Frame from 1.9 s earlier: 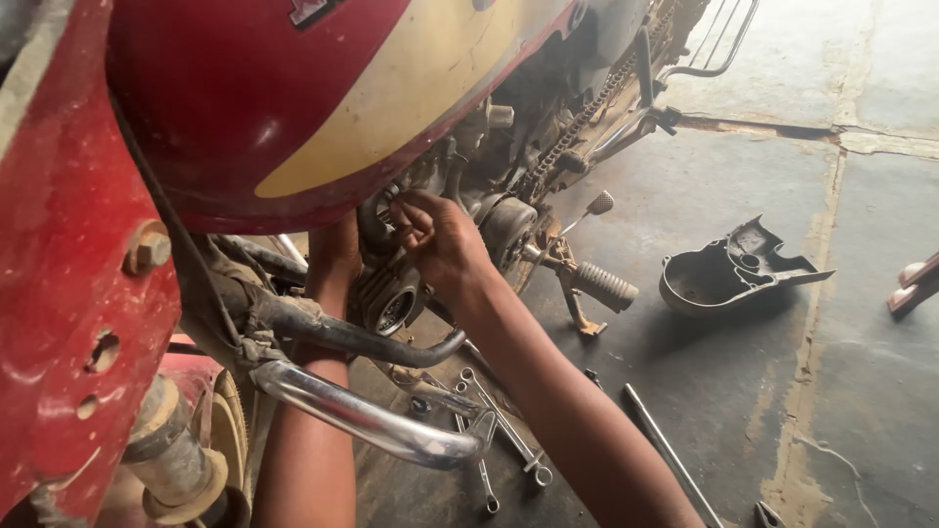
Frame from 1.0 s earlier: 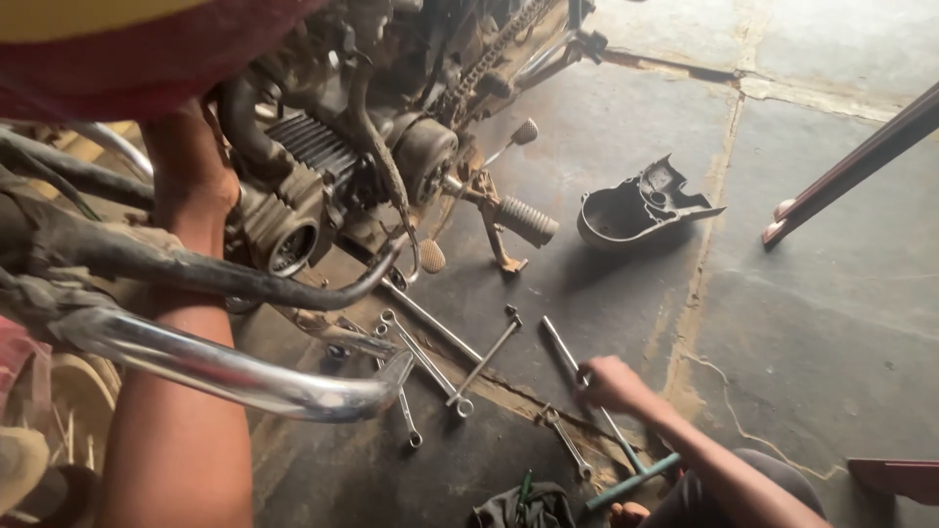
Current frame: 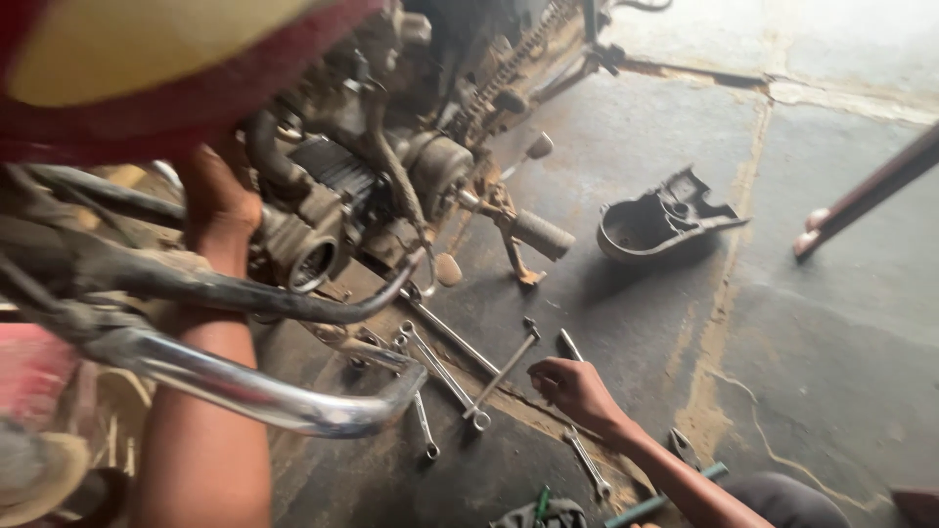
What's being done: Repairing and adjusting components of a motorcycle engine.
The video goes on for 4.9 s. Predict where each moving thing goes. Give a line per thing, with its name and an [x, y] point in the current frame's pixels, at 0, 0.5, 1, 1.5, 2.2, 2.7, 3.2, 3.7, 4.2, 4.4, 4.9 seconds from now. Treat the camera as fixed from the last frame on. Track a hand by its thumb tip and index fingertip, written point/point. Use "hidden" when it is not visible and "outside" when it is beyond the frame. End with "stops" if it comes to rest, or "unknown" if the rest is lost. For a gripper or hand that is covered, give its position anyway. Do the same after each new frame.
left hand: [223, 106]/[240, 91] [210, 113]/[228, 117] [205, 114]/[223, 98] [237, 123]/[240, 108] [237, 132]/[247, 153] [226, 136]/[217, 128] [204, 139]/[215, 114] [243, 139]/[234, 118] [246, 139]/[225, 113] [234, 134]/[240, 119] [233, 131]/[246, 121]
right hand: [535, 382]/[528, 372] [272, 159]/[266, 126] [227, 135]/[248, 97] [226, 132]/[236, 74] [369, 146]/[379, 134] [572, 389]/[571, 381] [557, 387]/[555, 382] [552, 386]/[552, 383] [549, 388]/[548, 386] stops

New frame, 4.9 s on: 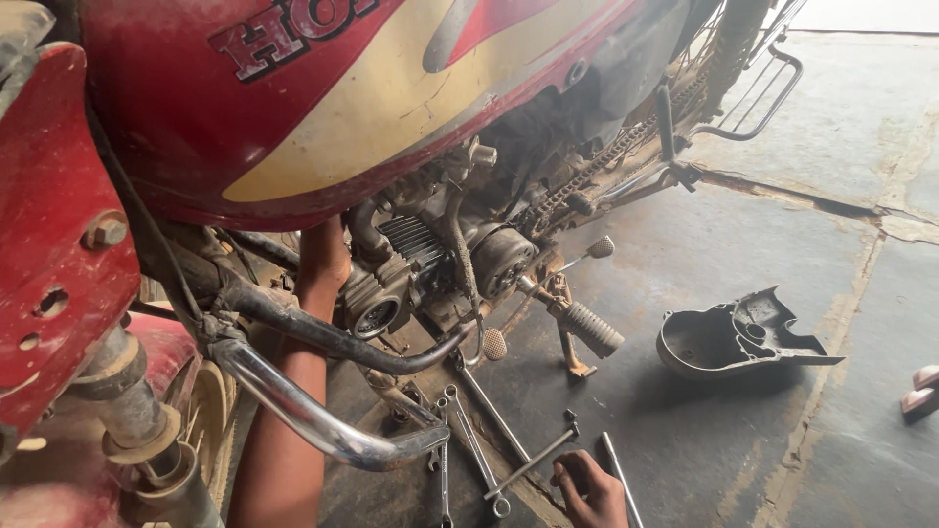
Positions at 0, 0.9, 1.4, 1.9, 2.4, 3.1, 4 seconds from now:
left hand: [332, 192]/[344, 185] [335, 194]/[331, 182] [342, 195]/[333, 181] [349, 199]/[344, 185] [347, 198]/[339, 178] [337, 216]/[319, 193] [335, 213]/[334, 196]
right hand: [558, 469]/[558, 467] [555, 472]/[554, 467] [551, 470]/[553, 465] [554, 471]/[556, 468] [554, 472]/[554, 468] [547, 466]/[547, 463] [364, 208]/[366, 225]

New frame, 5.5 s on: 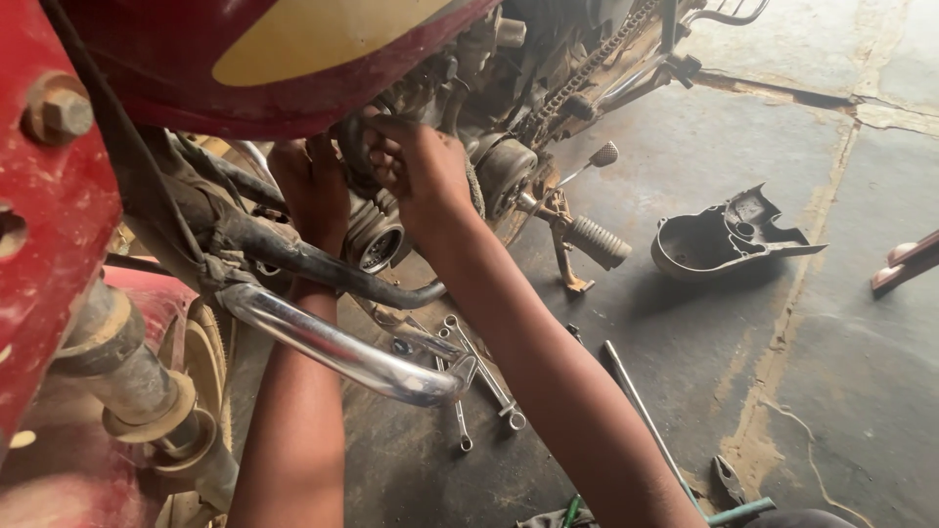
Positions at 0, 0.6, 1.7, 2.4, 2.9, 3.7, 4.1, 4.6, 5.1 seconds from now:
small steel spanner: hidden [669, 468] [669, 468] [626, 472] [630, 429] outside outside [572, 17] outside
left hand: [317, 117]/[335, 132] [331, 146]/[333, 148] [337, 95]/[330, 83] [377, 116]/[336, 114] [360, 111]/[334, 87] [376, 115]/[346, 78] [374, 117]/[351, 93] [386, 117]/[354, 78] [379, 121]/[354, 97]
right hand: [379, 116]/[376, 121] [402, 132]/[392, 160] [503, 336]/[502, 328] [619, 452]/[621, 452] [493, 237]/[503, 240] [414, 120]/[425, 108] [417, 130]/[425, 118] [433, 166]/[441, 153] [411, 126]/[415, 97]

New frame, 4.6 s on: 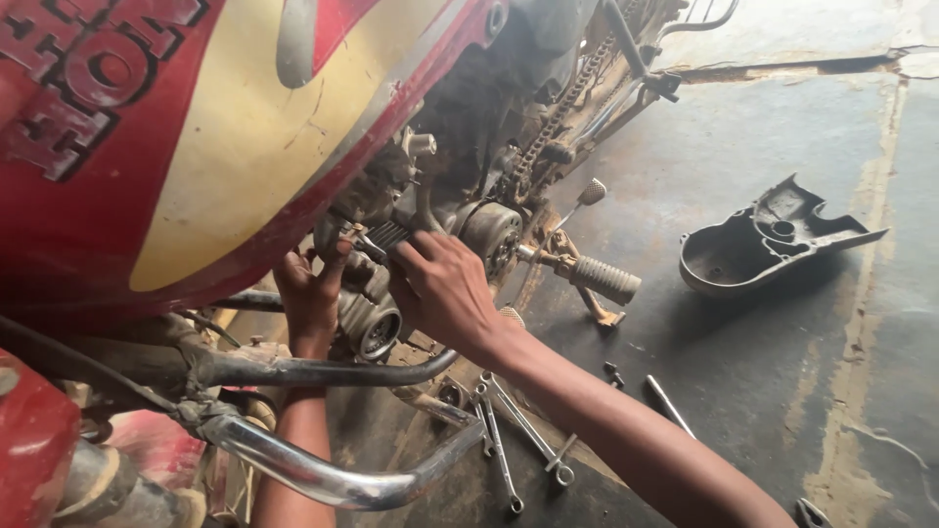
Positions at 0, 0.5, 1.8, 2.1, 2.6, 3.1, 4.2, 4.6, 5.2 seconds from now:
small steel spanner: [373, 246] [332, 240] [277, 276] [298, 270] [375, 258] hidden [309, 272] [286, 255] [383, 244]
left hand: [348, 240]/[317, 211] [346, 241]/[325, 221] [329, 238]/[313, 217] [340, 240]/[314, 216] [335, 233]/[326, 231] [330, 233]/[311, 209] [337, 235]/[332, 225] [339, 239]/[320, 216] [324, 231]/[330, 234]
right hand: [397, 275]/[402, 263] [366, 249]/[363, 224] [375, 262]/[383, 262] [374, 261]/[391, 266] [402, 277]/[404, 274] [395, 255]/[397, 251] [377, 259]/[381, 253] [371, 261]/[391, 264] [371, 271]/[380, 259]

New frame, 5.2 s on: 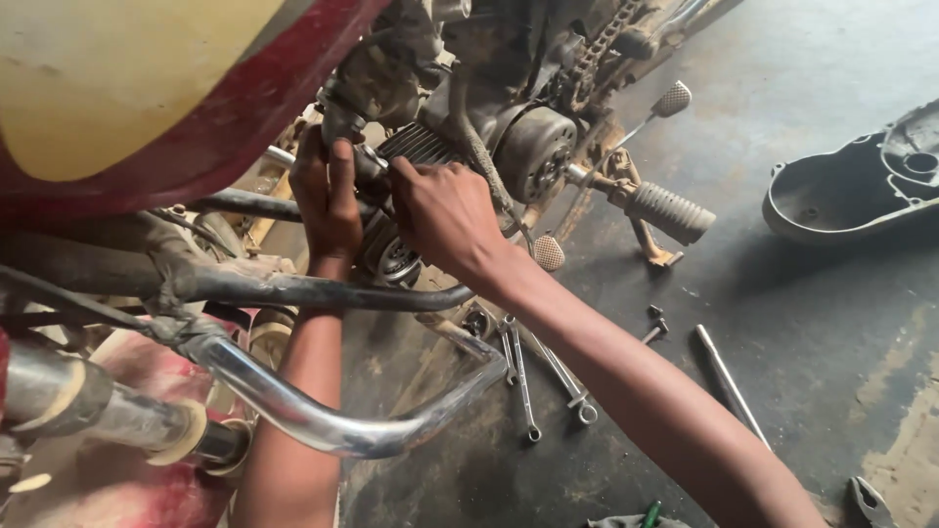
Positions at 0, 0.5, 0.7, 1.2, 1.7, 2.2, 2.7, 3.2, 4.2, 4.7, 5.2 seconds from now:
small steel spanner: [377, 161] [376, 155] [375, 152] [374, 145] [362, 123] [371, 149] [359, 134] [378, 147] [375, 138] [360, 131] [363, 135]
left hand: [343, 141]/[352, 147] [358, 148]/[346, 133] [365, 148]/[348, 136] [335, 134]/[344, 147] [348, 138]/[346, 150] [347, 137]/[342, 146] [359, 141]/[346, 142] [335, 132]/[344, 133] [342, 133]/[347, 141] [339, 129]/[348, 139] [358, 137]/[348, 131]
right hand: [395, 194]/[407, 182] [394, 150]/[398, 156] [377, 128]/[380, 124] [394, 164]/[413, 169] [409, 155]/[416, 165] [381, 168]/[401, 172] [377, 132]/[391, 135] [397, 171]/[417, 180] [401, 147]/[421, 168] [389, 129]/[414, 142] [387, 144]/[406, 153]

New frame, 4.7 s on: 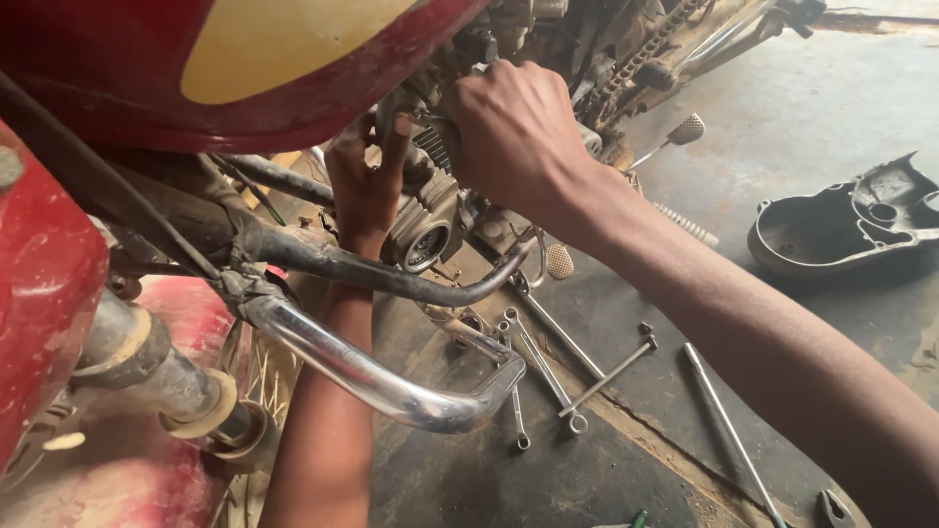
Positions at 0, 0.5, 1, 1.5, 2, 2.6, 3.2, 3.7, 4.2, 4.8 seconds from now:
small steel spanner: [431, 119] [432, 123] [436, 145] [438, 130] [437, 151] [435, 130] [459, 157] [424, 120] [447, 175] [531, 77]
left hand: [404, 116]/[404, 128] [421, 125]/[405, 121] [414, 126]/[408, 122] [416, 126]/[406, 137] [402, 121]/[404, 127] [412, 127]/[406, 126] [397, 126]/[399, 119] [407, 127]/[402, 149] [390, 122]/[391, 140] [380, 121]/[378, 161]
right hand: [460, 119]/[481, 135] [454, 134]/[470, 145] [443, 171]/[468, 183] [461, 147]/[480, 160] [462, 180]/[471, 178] [438, 141]/[466, 151] [478, 194]/[491, 189] [450, 126]/[478, 153] [476, 208]/[483, 204] [565, 107]/[551, 47]

